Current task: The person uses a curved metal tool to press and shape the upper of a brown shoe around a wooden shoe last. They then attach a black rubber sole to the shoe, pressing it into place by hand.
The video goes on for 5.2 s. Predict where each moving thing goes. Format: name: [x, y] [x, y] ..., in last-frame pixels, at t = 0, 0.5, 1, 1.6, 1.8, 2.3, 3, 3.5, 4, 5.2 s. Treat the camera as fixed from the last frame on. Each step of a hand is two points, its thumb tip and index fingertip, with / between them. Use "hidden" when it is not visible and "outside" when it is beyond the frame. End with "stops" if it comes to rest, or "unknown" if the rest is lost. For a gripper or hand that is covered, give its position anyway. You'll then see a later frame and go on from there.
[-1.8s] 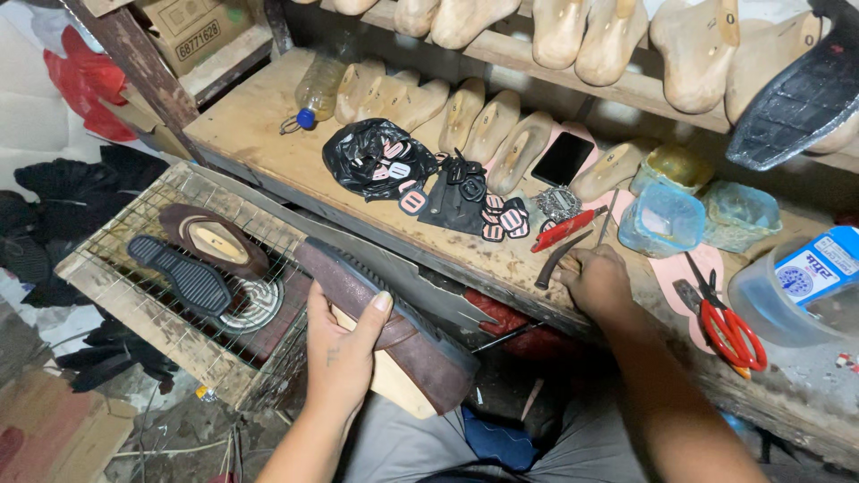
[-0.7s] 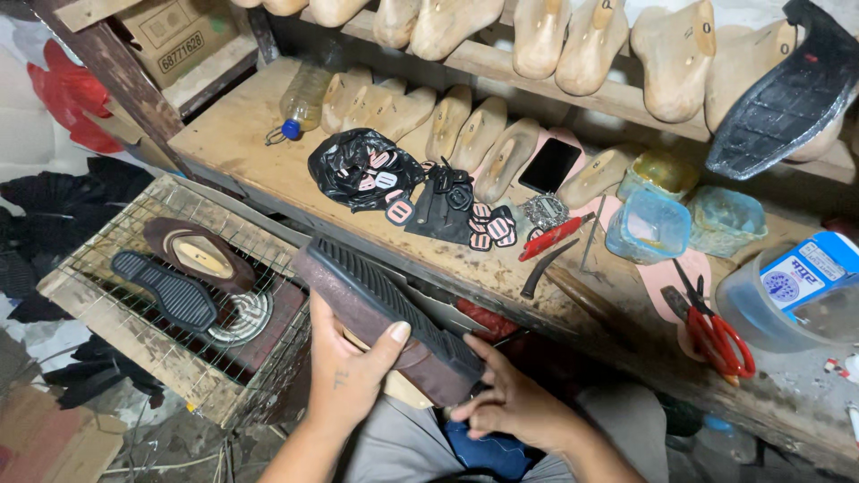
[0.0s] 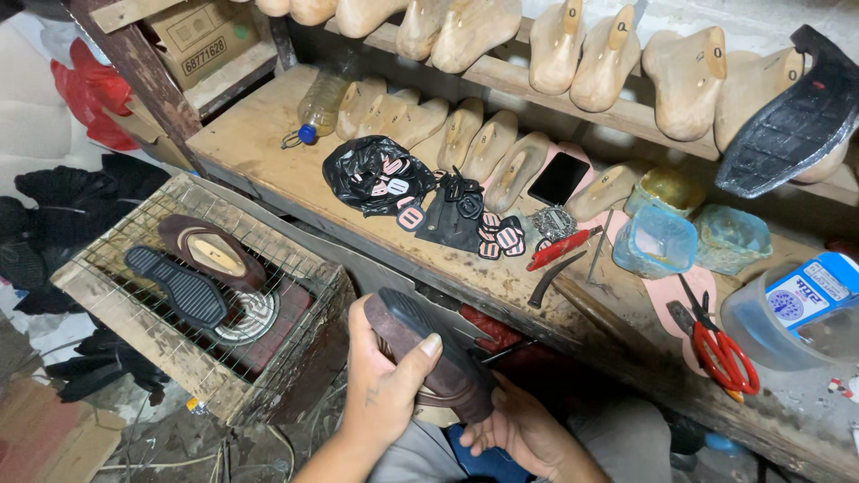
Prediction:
brown strap shoe on wooden last: [432, 360] [451, 322] [427, 325] [397, 332] [417, 335] [440, 323] [440, 360] stops
left hand: [433, 341]/[399, 297] [345, 299]/[378, 280] [309, 303]/[336, 308] [317, 275]/[305, 248] [348, 268]/[334, 237] [404, 321]/[382, 268] [378, 298]/[362, 253] [407, 360]/[365, 260] [402, 341]/[370, 271] [400, 326]/[385, 267]
right hand: [500, 389]/[464, 379] [541, 370]/[530, 316] [506, 396]/[516, 312] [481, 390]/[475, 321] [474, 385]/[461, 327] [477, 393]/[472, 328] [493, 435]/[481, 370] [493, 424]/[485, 360] [488, 431]/[488, 362] [491, 435]/[493, 365]

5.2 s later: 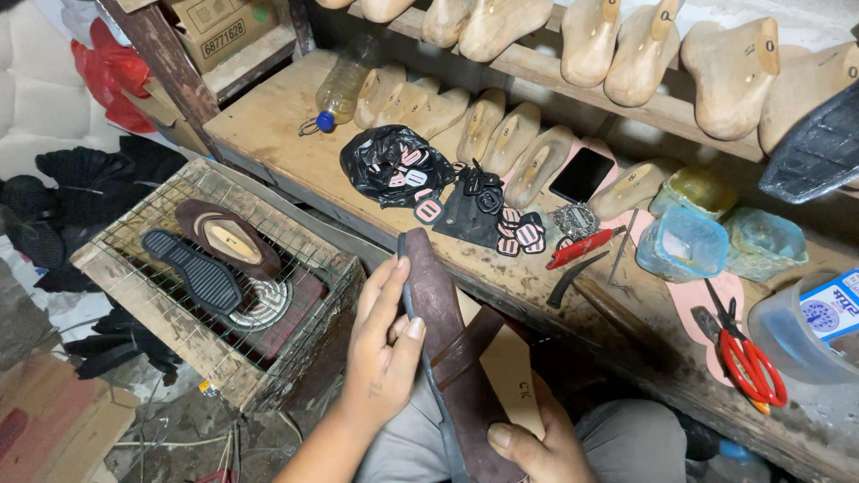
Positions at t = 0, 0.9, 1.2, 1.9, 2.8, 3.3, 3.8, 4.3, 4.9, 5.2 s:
left hand: [417, 322]/[404, 261] [403, 327]/[397, 275] [383, 291]/[396, 276] [376, 291]/[398, 279] [404, 310]/[405, 275] [395, 308]/[396, 276] [401, 326]/[398, 276] [405, 329]/[397, 274] [398, 318]/[386, 274] [392, 295]/[384, 260]
right hand: [504, 435]/[507, 363] [491, 439]/[491, 369] [490, 441]/[490, 372] [493, 441]/[489, 374] [494, 447]/[492, 371] [485, 449]/[494, 370] [488, 449]/[494, 371] [492, 449]/[503, 372] [493, 454]/[500, 371] [503, 428]/[499, 353]

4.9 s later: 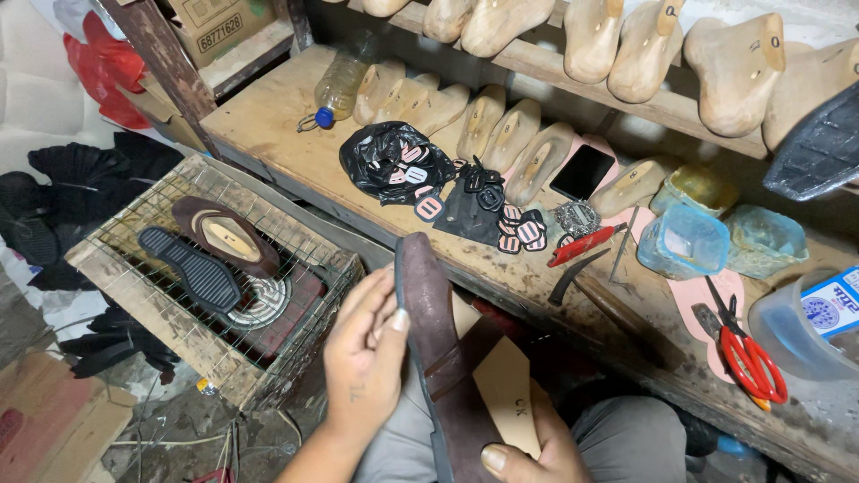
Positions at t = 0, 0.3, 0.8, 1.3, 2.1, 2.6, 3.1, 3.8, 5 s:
brown strap shoe on wooden last: [458, 360] [456, 349] [462, 338] [461, 337] [448, 342] [440, 304] [471, 228] outside [554, 4]
left hand: [401, 316]/[388, 272] [394, 293]/[386, 258] [446, 388]/[391, 249] [416, 372]/[393, 258] [420, 340]/[357, 237] [356, 274]/[343, 253] [297, 261]/[309, 270] [280, 330]/[295, 335] unknown
right hand: [495, 452]/[501, 368] [506, 426]/[500, 351] [510, 406]/[489, 340] [502, 401]/[491, 340] [505, 401]/[477, 342] [505, 338]/[488, 301] [540, 271]/[534, 226] outside [805, 180]/[854, 183]

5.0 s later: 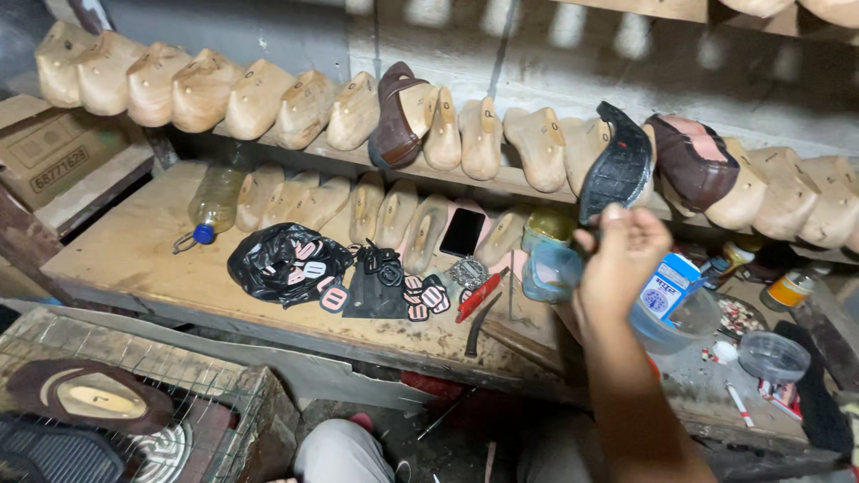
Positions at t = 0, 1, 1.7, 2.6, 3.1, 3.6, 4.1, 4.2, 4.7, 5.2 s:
brown strap shoe on wooden last: [91, 397] [91, 397] [91, 397] outside outside outside outside outside outside outside
brown strap shoe on wooden last: [697, 164] [450, 342] [268, 433] [117, 369] [70, 391] [80, 392] stops
black rubber sole: [54, 453] [54, 453] [54, 453] [54, 453] [54, 453] [165, 460] outside outside stops
black rubber sole: [617, 168] [617, 168] [617, 168] [617, 168] [617, 168] [617, 168] [617, 168] [617, 168] [615, 170] [416, 259]
right hand: [608, 212]/[635, 207] [507, 401]/[530, 335] [346, 457]/[324, 400] [165, 407]/[165, 347] [123, 440]/[116, 377] [209, 438]/[193, 438] [450, 466]/[435, 461] [449, 438]/[441, 426] [620, 111]/[629, 108] [488, 207]/[495, 185]

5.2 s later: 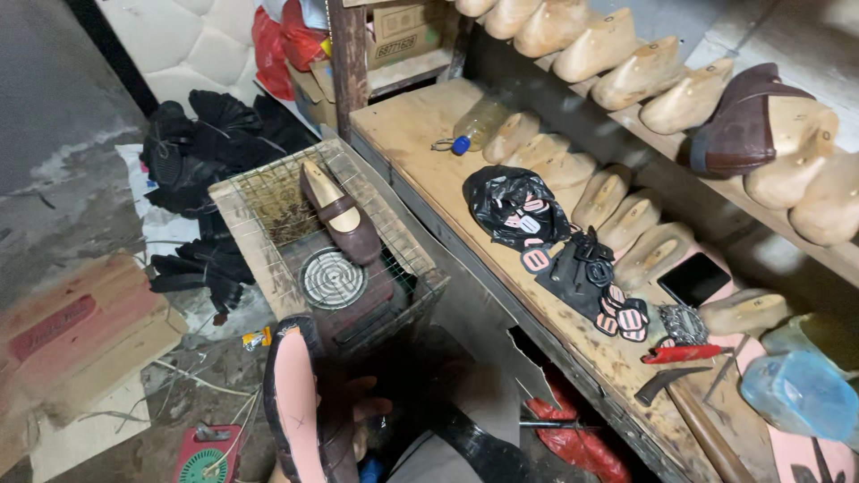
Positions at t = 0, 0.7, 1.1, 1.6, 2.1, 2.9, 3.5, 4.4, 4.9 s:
brown strap shoe on wooden last: [306, 402] [286, 410] [277, 412] [328, 398] [470, 376] [518, 414] [445, 356] [483, 371] [499, 371]
black rubber sole: [476, 443] [476, 443] [476, 443] [476, 443] [476, 443] [476, 443] [486, 468] outside [493, 439]
black rubber sole: [685, 278] [294, 211] [289, 229] [295, 236] [295, 236] [304, 235] [314, 240] stops
left hand: [333, 382]/[359, 370] [287, 383]/[312, 371] [291, 392]/[314, 381] [322, 379]/[343, 371] [375, 301]/[363, 295] [350, 269]/[322, 245] [441, 307]/[442, 280] [478, 333]/[484, 288] [485, 329]/[505, 304]
right hand: [759, 272]/[789, 254] [318, 194]/[326, 185] [342, 280]/[333, 266] [395, 359]/[403, 336] [458, 447]/[480, 368] [502, 482]/[533, 408] [506, 446]/[514, 414] outside [540, 443]/[523, 432]

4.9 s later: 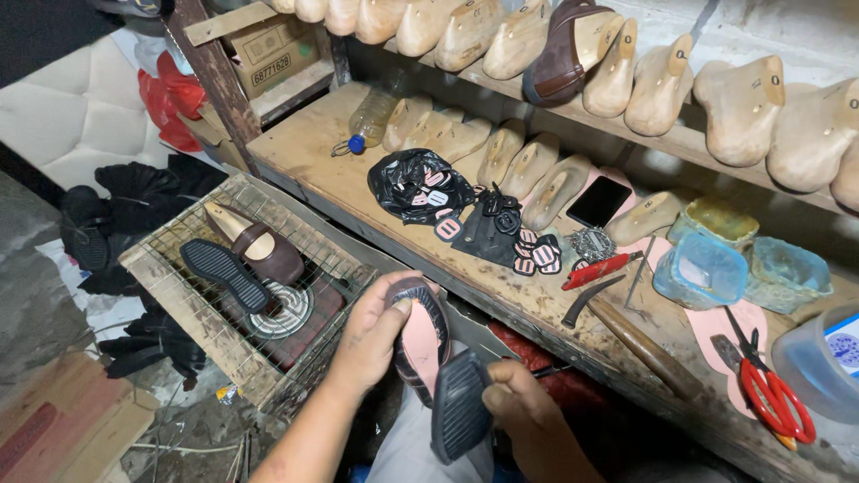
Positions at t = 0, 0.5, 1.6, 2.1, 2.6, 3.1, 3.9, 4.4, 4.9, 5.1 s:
brown strap shoe on wooden last: [421, 338] [413, 335] [418, 350] [418, 348] [394, 344] [387, 342] [423, 378] stops
black rubber sole: [462, 405] [446, 393] [444, 389] [441, 386] [405, 328] [395, 329] [418, 419] [429, 435] [423, 413] [421, 415]
left hand: [405, 305]/[420, 277] [396, 314]/[421, 284] [431, 330]/[432, 295] [418, 314]/[422, 290] [361, 272]/[369, 271] [369, 297]/[366, 289] [363, 431]/[364, 390] [417, 456]/[398, 366] [419, 449]/[404, 368] [423, 436]/[405, 369]
right hand: [487, 392]/[474, 388] [458, 388]/[454, 354] [448, 373]/[443, 349] [441, 371]/[439, 343] [440, 405]/[441, 347] [434, 397]/[446, 348] [484, 401]/[484, 370] [448, 437]/[443, 421] [448, 389]/[451, 363] [446, 387]/[450, 359]

